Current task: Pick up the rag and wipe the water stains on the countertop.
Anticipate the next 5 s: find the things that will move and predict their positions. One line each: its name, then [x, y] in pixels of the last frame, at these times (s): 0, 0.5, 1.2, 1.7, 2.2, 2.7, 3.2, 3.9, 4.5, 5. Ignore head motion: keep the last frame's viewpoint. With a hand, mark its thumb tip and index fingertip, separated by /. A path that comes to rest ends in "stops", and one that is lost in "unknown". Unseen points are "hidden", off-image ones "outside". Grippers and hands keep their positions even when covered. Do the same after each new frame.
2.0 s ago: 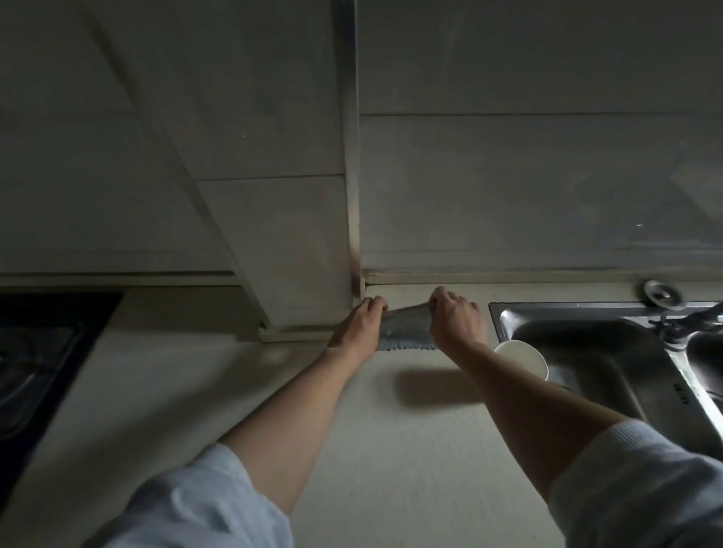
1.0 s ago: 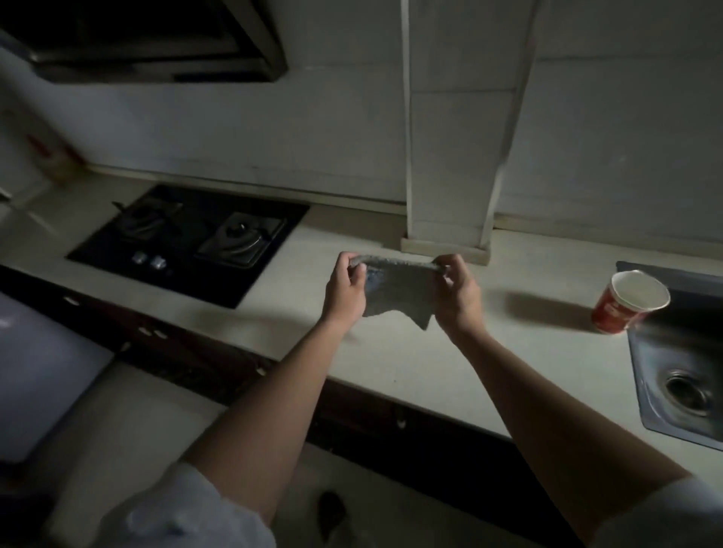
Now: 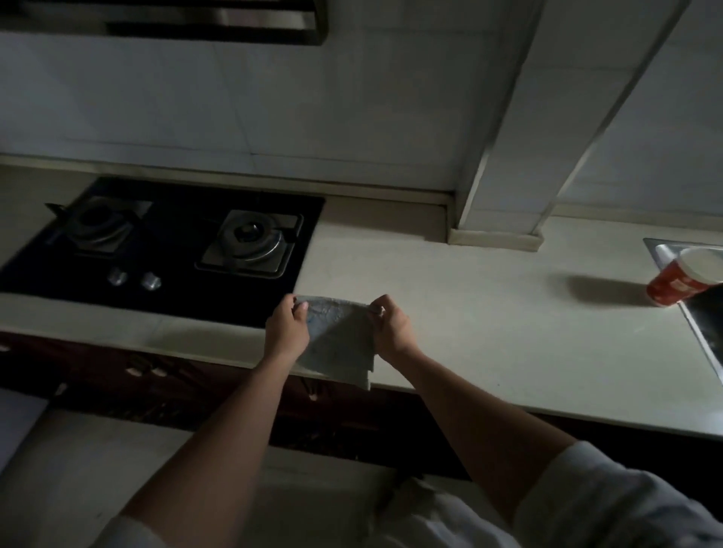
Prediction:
gray-blue rag: [338, 339] [309, 328] [305, 300] [318, 295] [362, 299] [395, 306] [400, 294] [445, 299] [441, 318] [332, 301]
left hand: [302, 301]/[302, 304] [282, 293]/[281, 297] [296, 294]/[303, 269] [313, 299]/[319, 278] [361, 301]/[365, 283] [379, 310]/[382, 284] [391, 287]/[393, 270] [435, 298]/[441, 279] [430, 316]/[432, 295] [320, 306]/[314, 285]
right hand: [375, 312]/[371, 313] [337, 302]/[336, 296] [318, 294]/[328, 272] [317, 295]/[323, 272] [361, 301]/[368, 276] [385, 304]/[390, 278] [392, 292]/[399, 269] [432, 303]/[446, 276] [427, 320]/[438, 291] [322, 305]/[318, 286]

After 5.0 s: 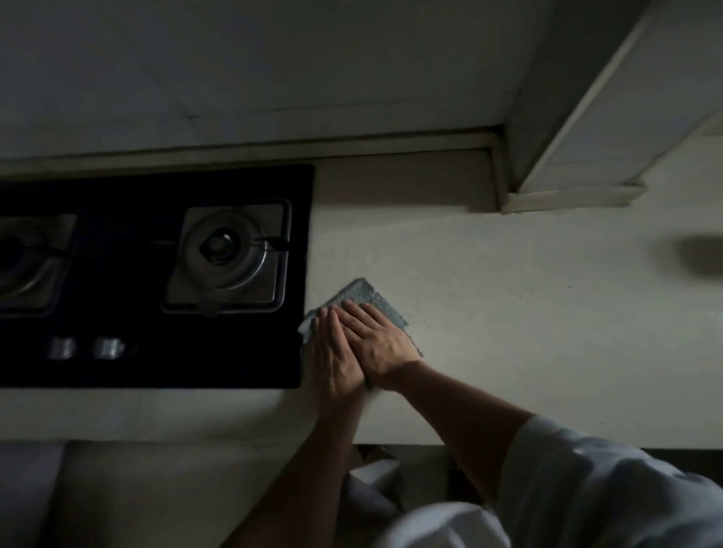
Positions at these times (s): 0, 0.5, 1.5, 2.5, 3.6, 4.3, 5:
gray-blue rag: [359, 333] [360, 284] [393, 302] [474, 252] [371, 332] [480, 318] [499, 318]
left hand: [344, 342]/[330, 316] [351, 292]/[329, 262] [371, 304]/[369, 272] [461, 245]/[462, 221] [350, 330]/[350, 299] [462, 311]/[465, 286] [478, 314]/[486, 284]
right hand: [347, 346]/[334, 314] [348, 286]/[337, 258] [375, 307]/[374, 272] [460, 252]/[470, 219] [357, 340]/[357, 302] [466, 325]/[468, 286] [479, 324]/[492, 284]

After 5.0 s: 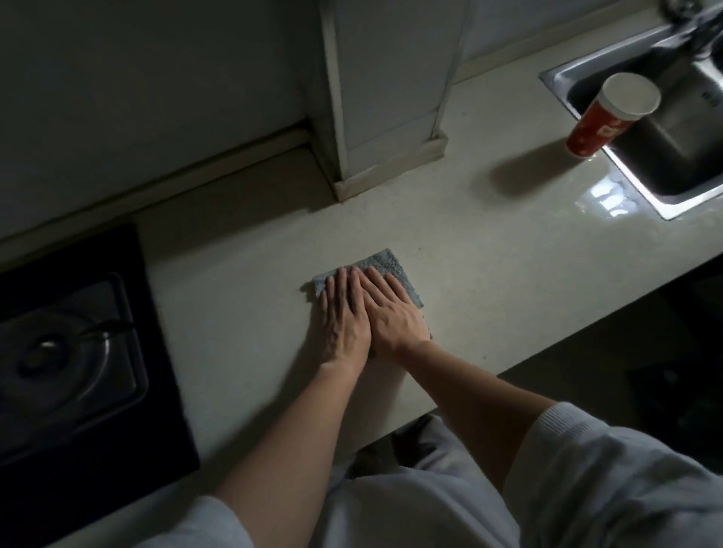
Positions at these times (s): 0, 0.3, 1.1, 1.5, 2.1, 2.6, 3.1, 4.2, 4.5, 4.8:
gray-blue rag: [371, 303] [292, 313] [299, 263] [370, 240] [450, 232] [347, 298] [351, 347] [475, 273] [503, 260] [475, 277]
left hand: [351, 307]/[349, 276] [271, 317]/[260, 286] [279, 264]/[269, 233] [354, 241]/[344, 207] [434, 229]/[433, 196] [329, 306]/[315, 276] [330, 353]/[318, 325] [454, 278]/[439, 261] [486, 262]/[469, 248] [460, 286]/[441, 270]
right hand: [354, 317]/[352, 274] [275, 325]/[262, 285] [284, 275]/[280, 238] [357, 247]/[353, 212] [435, 241]/[439, 202] [338, 303]/[326, 271] [346, 363]/[327, 327] [483, 281]/[462, 247] [503, 268]/[491, 232] [477, 293]/[463, 254]

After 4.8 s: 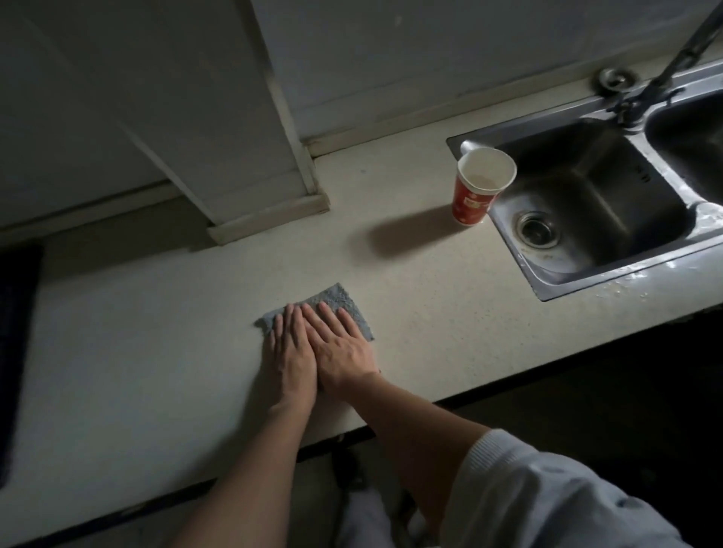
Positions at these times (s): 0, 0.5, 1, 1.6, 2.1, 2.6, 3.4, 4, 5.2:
gray-blue rag: [320, 334] [284, 282] [344, 268] [460, 268] [480, 271] [351, 323] [450, 328] [503, 283] [325, 254]
left hand: [303, 342]/[298, 322] [265, 286]/[263, 266] [328, 263]/[326, 237] [442, 268]/[434, 253] [460, 271]/[449, 249] [330, 329]/[316, 306] [431, 337]/[412, 319] [486, 288]/[462, 270] [308, 249]/[306, 223]
right hand: [307, 353]/[300, 310] [270, 297]/[266, 258] [332, 278]/[335, 239] [454, 276]/[449, 242] [470, 283]/[463, 245] [342, 341]/[327, 304] [450, 353]/[427, 312] [499, 300]/[480, 263] [315, 257]/[315, 224]

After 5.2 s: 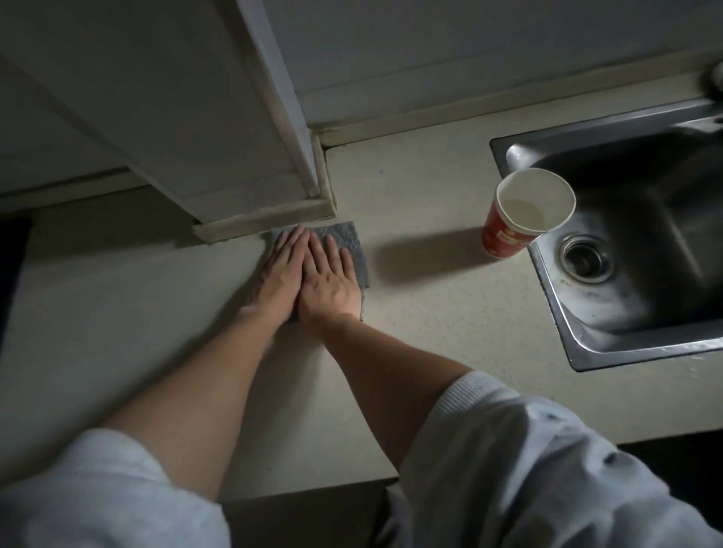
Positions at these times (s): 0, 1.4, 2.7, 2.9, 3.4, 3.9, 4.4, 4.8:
gray-blue rag: [317, 269] [508, 329] [526, 325] [523, 343] [387, 365] [247, 301] [167, 296] [116, 303]
left hand: [299, 260]/[301, 229] [478, 331]/[468, 302] [504, 327]/[478, 303] [500, 347]/[472, 310] [370, 376]/[369, 352] [222, 298]/[219, 270] [142, 293]/[136, 263] [84, 298]/[82, 271]
right hand: [304, 274]/[308, 234] [498, 348]/[495, 300] [518, 348]/[503, 299] [510, 366]/[493, 314] [366, 384]/[361, 333] [225, 318]/[222, 274] [144, 315]/[137, 272] [90, 316]/[87, 276]

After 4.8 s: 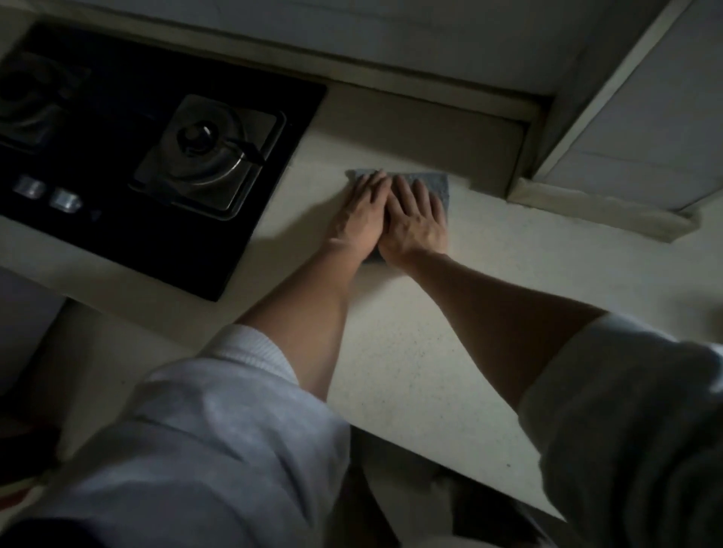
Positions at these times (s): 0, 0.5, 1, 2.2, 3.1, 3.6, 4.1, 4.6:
gray-blue rag: [398, 216] [295, 260] [385, 344] [472, 389] outside outside [471, 313] [563, 269]
left hand: [376, 197]/[380, 168] [275, 244]/[285, 215] [366, 342]/[369, 319] [448, 378]/[447, 349] outside [705, 455]/[691, 412] [445, 305]/[438, 278] [545, 247]/[557, 212]
right hand: [378, 218]/[389, 177] [273, 267]/[286, 227] [365, 354]/[378, 307] [450, 407]/[469, 355] outside outside [458, 324]/[458, 277] [548, 270]/[565, 228]

